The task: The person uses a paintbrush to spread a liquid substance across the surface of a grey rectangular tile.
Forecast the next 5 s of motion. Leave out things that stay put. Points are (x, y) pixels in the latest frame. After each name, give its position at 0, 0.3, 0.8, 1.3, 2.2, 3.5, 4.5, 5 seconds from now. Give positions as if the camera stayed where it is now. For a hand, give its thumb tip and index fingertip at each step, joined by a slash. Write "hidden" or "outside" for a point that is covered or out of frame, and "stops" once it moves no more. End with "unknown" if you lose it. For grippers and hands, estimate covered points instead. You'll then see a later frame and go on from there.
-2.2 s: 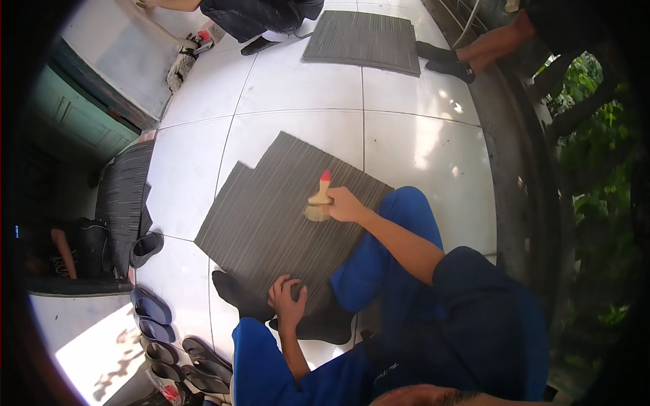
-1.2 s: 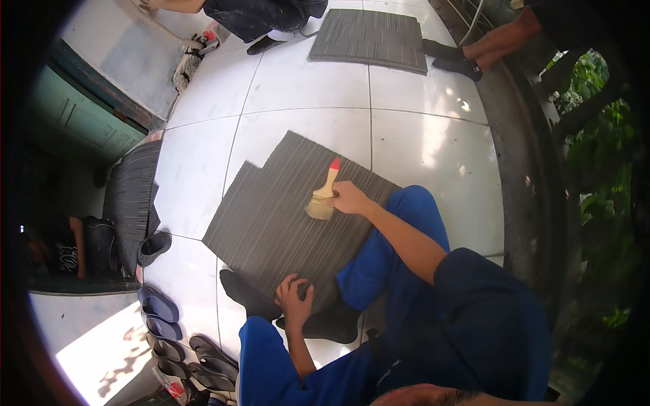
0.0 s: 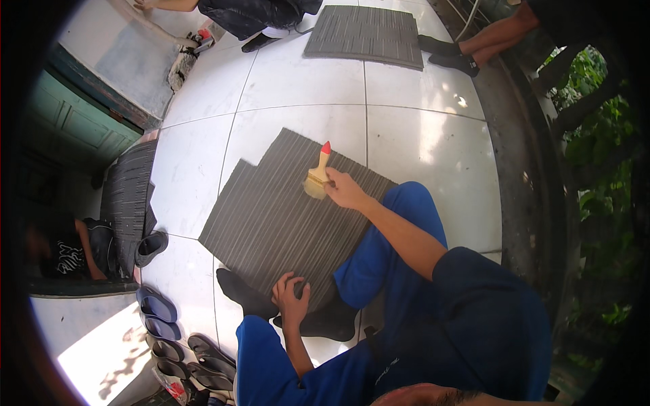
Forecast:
wooden paintbrush with red tip: (319, 173) (320, 168) (322, 163) (321, 163) (318, 166) (326, 162) (332, 156) (334, 156)
right hand: (325, 184)/(323, 176) (325, 177)/(321, 167) (328, 172)/(325, 161) (326, 172)/(323, 161) (324, 175)/(319, 165) (321, 180)/(328, 159) (329, 174)/(334, 153) (328, 173)/(334, 153)

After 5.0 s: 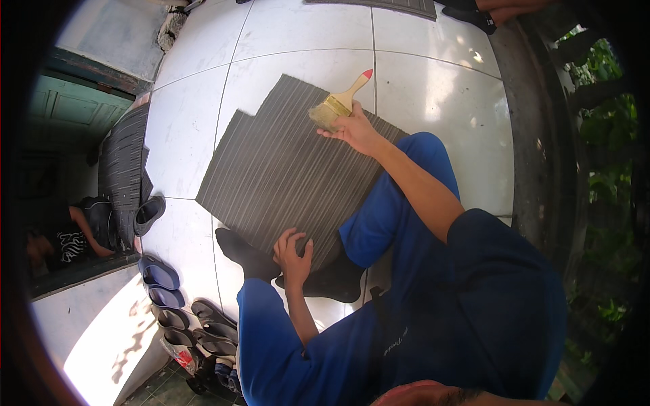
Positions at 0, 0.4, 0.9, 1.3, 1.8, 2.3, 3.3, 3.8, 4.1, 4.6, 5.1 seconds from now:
right hand: (332, 121)/(338, 100) (332, 122)/(337, 102) (330, 121)/(335, 102) (336, 119)/(341, 103) (336, 124)/(329, 116) (332, 123)/(332, 114) (332, 120)/(338, 110) (324, 123)/(322, 118) stops

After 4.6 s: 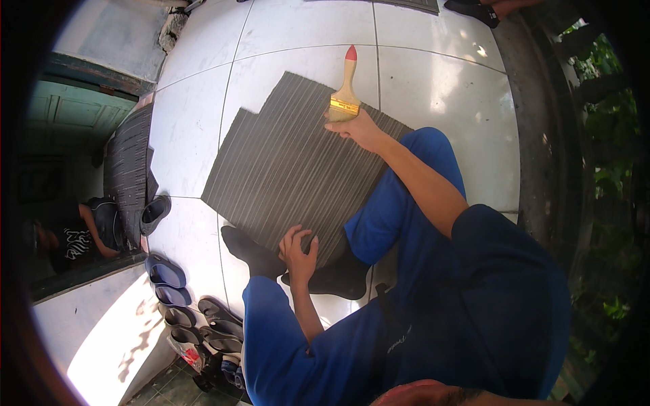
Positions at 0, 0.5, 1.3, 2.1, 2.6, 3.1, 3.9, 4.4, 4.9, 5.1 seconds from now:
wooden paintbrush with red tip: (345, 95) (347, 94) (336, 95) (340, 93) (343, 90) (329, 65) (296, 138) (302, 111) (302, 111) (290, 118)
right hand: (326, 127)/(327, 117) (329, 123)/(329, 115) (325, 124)/(331, 123) (326, 118)/(332, 122) (332, 120)/(328, 113) (318, 92)/(318, 87) (297, 137)/(288, 129) (302, 117)/(298, 109) (305, 114)/(301, 104) (301, 119)/(293, 107)

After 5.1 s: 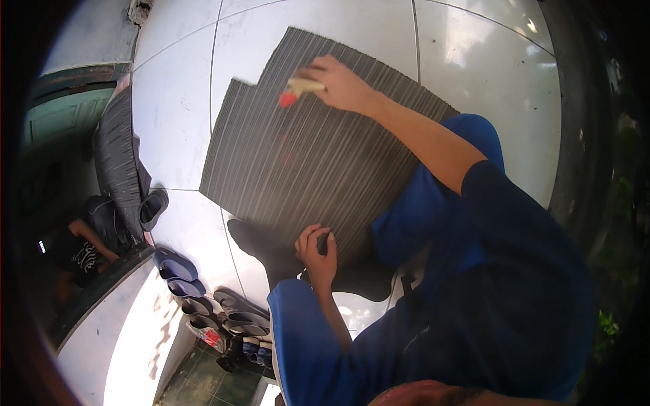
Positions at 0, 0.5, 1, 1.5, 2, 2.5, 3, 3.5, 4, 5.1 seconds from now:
wooden paintbrush with red tip: (303, 86) (304, 76) (317, 58) (320, 56) (303, 63) (298, 76) (302, 86) (301, 80) (322, 43) (311, 47)
right hand: (317, 87)/(306, 73) (319, 76)/(306, 64) (322, 67)/(314, 57) (320, 63)/(314, 52) (311, 83)/(309, 67) (310, 87)/(309, 76) (306, 79)/(302, 71) (313, 71)/(307, 61) (327, 47)/(335, 47) (328, 35)/(324, 32)

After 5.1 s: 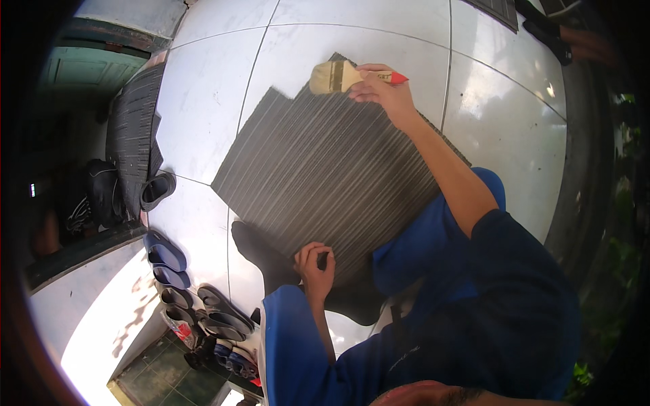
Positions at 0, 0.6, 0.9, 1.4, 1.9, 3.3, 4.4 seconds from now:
wooden paintbrush with red tip: (349, 77) (332, 99) (385, 53) (391, 50) (365, 71) (390, 61) (362, 115)
right hand: (368, 70)/(363, 65) (357, 83)/(348, 82) (389, 58)/(382, 53) (395, 55)/(388, 51) (374, 72)/(367, 69) (393, 57)/(386, 60) (369, 92)/(374, 97)

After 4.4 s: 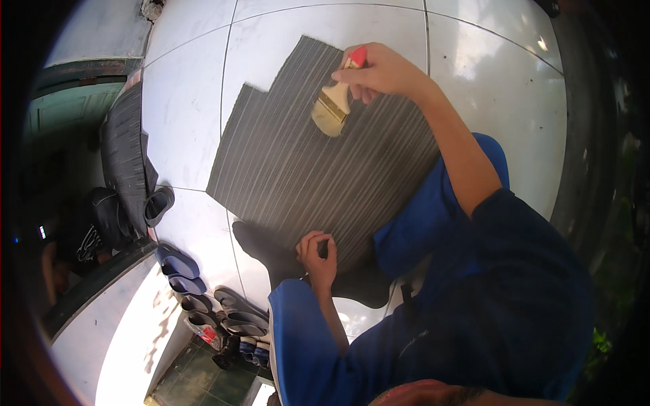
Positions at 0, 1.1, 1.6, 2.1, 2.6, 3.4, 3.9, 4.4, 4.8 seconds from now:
wooden paintbrush with red tip: (337, 95) (333, 103) (335, 98) (322, 90) (311, 96) (362, 29) (349, 36) (361, 30) (335, 41)
left hand: (331, 241)/(328, 238) (368, 248)/(336, 222) (366, 247)/(336, 222) (357, 244)/(335, 223) (353, 244)/(335, 225) (350, 243)/(336, 225) (349, 243)/(335, 225) (348, 243)/(335, 225) (364, 251)/(334, 225)
right hand: (340, 70)/(347, 74) (329, 107)/(320, 104) (329, 97)/(323, 92) (316, 86)/(312, 84) (311, 88)/(304, 80) (354, 34)/(349, 26) (338, 46)/(339, 36) (352, 37)/(351, 28) (336, 48)/(335, 41)

